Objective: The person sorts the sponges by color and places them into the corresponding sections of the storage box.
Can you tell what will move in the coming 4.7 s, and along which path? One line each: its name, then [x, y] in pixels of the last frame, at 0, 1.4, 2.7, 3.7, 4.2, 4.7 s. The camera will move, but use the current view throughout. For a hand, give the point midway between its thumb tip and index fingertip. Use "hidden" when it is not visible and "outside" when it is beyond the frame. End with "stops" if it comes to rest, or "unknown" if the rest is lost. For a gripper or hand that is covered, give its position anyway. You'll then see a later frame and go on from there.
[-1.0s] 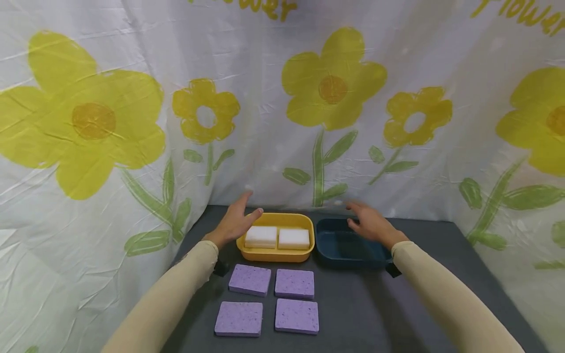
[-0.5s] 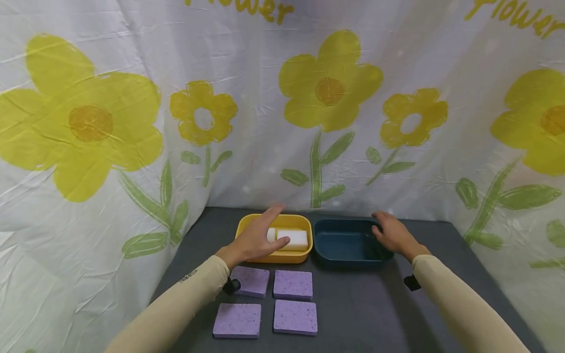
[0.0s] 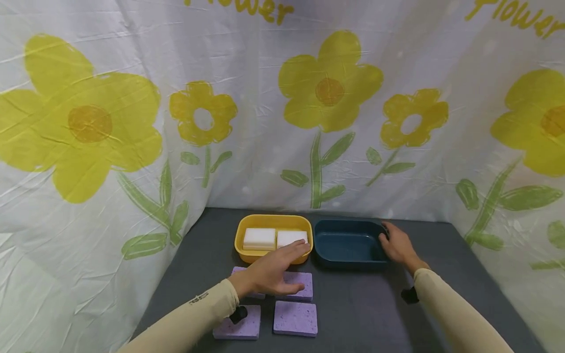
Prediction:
purple sponge: [298, 283] [296, 285] [312, 275] [338, 244] [341, 241] [344, 242]
left hand: [301, 266] [295, 285] [311, 274] [335, 244] [337, 240] [340, 243]

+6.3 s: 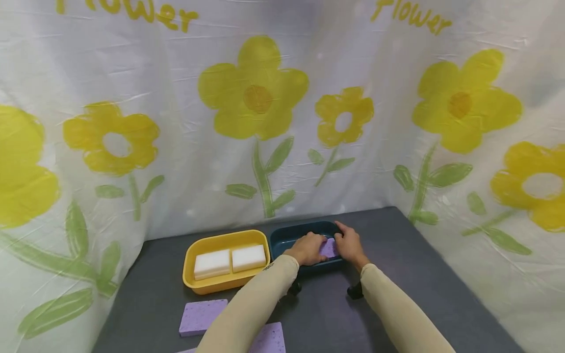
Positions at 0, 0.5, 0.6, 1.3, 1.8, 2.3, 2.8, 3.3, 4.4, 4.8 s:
left hand: [323, 250] [325, 251] [325, 248] [324, 246] [319, 257] [316, 274] [292, 306] [269, 335] [260, 348] [261, 344]

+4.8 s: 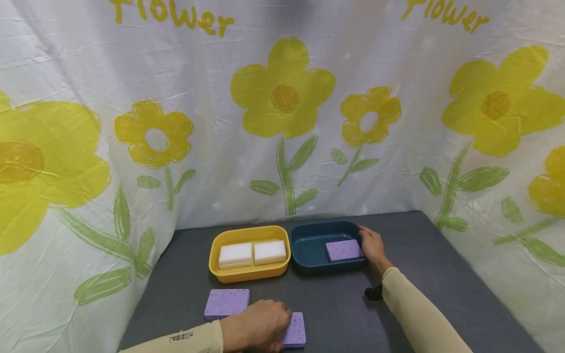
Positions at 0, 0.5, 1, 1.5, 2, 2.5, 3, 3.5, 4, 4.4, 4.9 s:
purple sponge: [286, 329] [291, 321] [297, 304] [304, 268] [315, 243] [330, 242] [338, 242] [346, 246] stops
left hand: [280, 334] [283, 325] [290, 308] [298, 272] [311, 246] [324, 243] [333, 240] [340, 246] [343, 248] [344, 245] [337, 246]

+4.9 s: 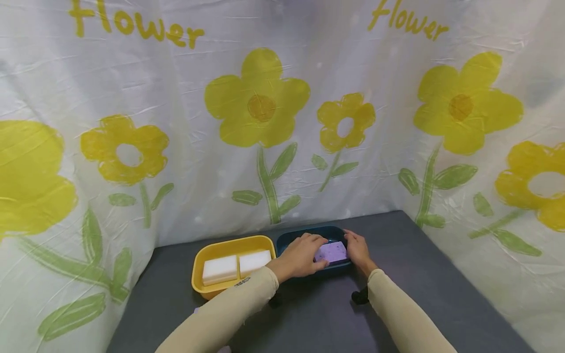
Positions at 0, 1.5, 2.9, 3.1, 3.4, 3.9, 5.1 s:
purple sponge: outside outside hidden hidden outside [221, 326] [278, 258]
left hand: [322, 251] [259, 305] unknown

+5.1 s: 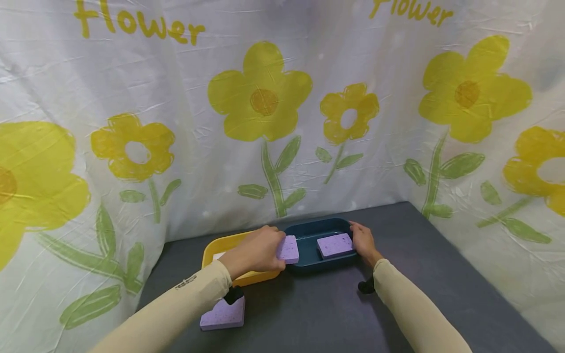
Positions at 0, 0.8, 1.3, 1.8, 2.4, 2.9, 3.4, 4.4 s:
purple sponge: [283, 250] [301, 246] [308, 251] [309, 252] [310, 252] [309, 252] [305, 254] [305, 254]
left hand: [281, 254] [297, 249] [301, 255] [304, 254] [307, 254] [309, 248] [307, 247] [285, 259]

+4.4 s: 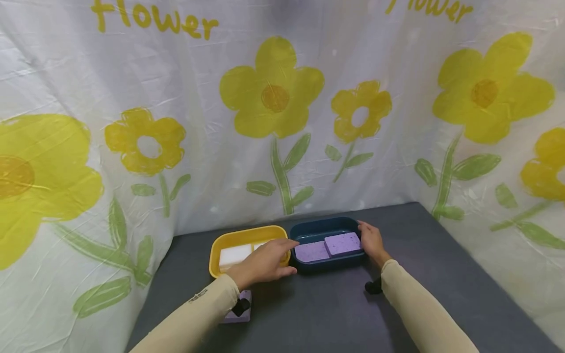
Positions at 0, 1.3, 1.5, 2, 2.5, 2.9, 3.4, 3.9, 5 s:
purple sponge: [236, 308] [236, 308] [236, 308] [238, 312] [239, 312] [240, 310] [251, 311] [268, 311] [292, 279]
left hand: [292, 257] [253, 297] [245, 298] [233, 305] [228, 309] [229, 308] [235, 307] [246, 304] [265, 267]

